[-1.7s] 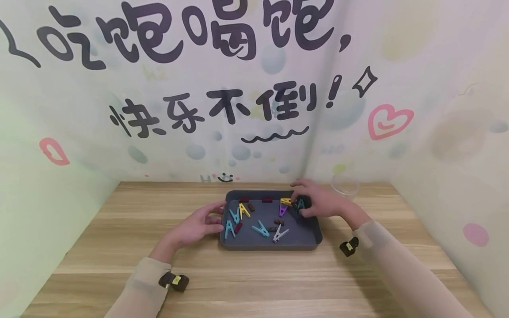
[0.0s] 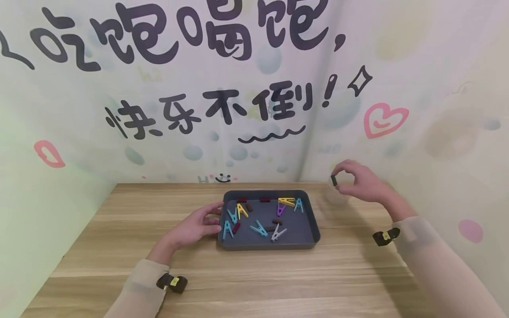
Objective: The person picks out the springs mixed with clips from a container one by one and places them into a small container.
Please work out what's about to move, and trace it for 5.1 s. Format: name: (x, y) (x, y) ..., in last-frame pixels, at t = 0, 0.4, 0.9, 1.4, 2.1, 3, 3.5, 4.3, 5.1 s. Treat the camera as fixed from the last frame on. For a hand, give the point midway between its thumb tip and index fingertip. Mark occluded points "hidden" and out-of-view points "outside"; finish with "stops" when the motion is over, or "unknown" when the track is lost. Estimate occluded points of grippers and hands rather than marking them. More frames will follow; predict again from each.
dark green spring: (334, 180) (343, 179) (344, 178) (335, 193) stops
right hand: (335, 181) (344, 181) (344, 180) (340, 173) (324, 176) (292, 194) (282, 209) (278, 222) (278, 218)

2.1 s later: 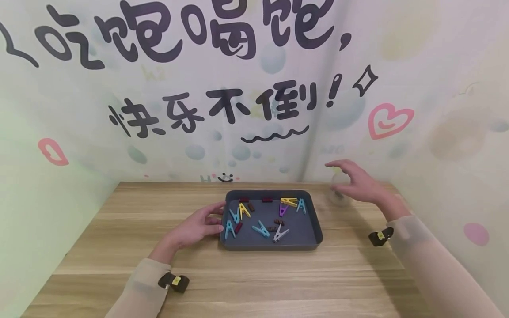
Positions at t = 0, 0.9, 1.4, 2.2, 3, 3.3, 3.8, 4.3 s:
brown spring: (279, 222) (279, 222) (279, 222) (279, 222) (280, 218) (283, 216) (293, 206) (309, 197)
right hand: (327, 177) (295, 195) (284, 209) (280, 222) (281, 219) (282, 216) (292, 206) (307, 198)

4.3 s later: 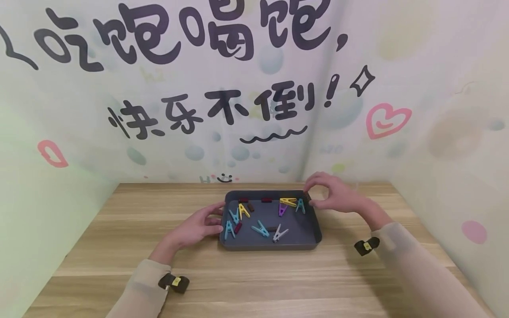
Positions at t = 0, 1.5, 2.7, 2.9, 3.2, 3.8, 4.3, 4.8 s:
brown spring: (308, 197) (346, 181) hidden hidden hidden hidden hidden hidden
right hand: (306, 198) (344, 183) (340, 173) (333, 173) (318, 178) (287, 201) (276, 215) (270, 222)

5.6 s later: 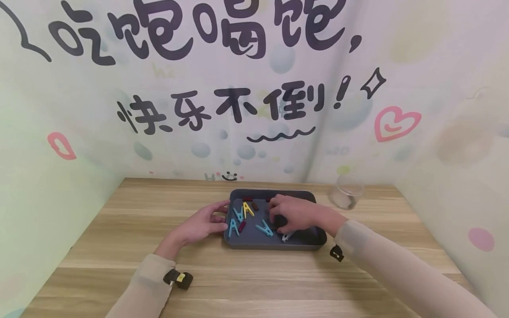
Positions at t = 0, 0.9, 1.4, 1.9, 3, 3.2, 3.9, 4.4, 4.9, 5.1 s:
brown spring: (276, 228) (281, 220) (288, 212) (306, 198) (345, 183) (350, 182) hidden hidden hidden hidden
right hand: (275, 228) (282, 219) (291, 211) (306, 201) (346, 186) (349, 185) (349, 177) (329, 177) (306, 182) (297, 187)

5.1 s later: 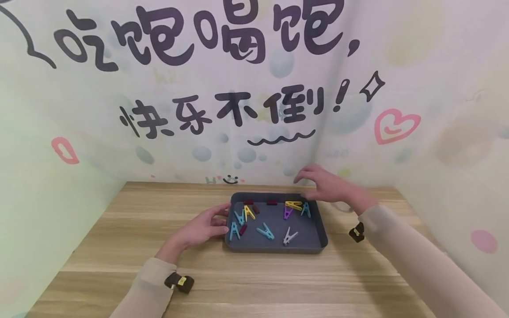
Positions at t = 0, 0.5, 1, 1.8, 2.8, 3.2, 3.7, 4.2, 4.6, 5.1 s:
dark red spring: (271, 202) (271, 202) (271, 202) (272, 203) (277, 199) (281, 199) (291, 197) (304, 197) (322, 195) (344, 191)
right hand: (298, 189) (279, 196) (273, 201) (272, 205) (277, 198) (281, 199) (291, 198) (304, 198) (320, 197) (343, 192)

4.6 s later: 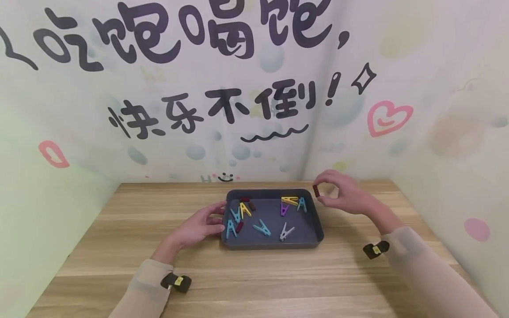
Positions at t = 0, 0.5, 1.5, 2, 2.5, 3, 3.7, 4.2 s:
dark red spring: (316, 191) (338, 185) hidden hidden hidden hidden hidden hidden
right hand: (315, 192) (337, 187) (345, 176) (341, 172) (318, 171) (294, 173) (264, 186) (255, 198)

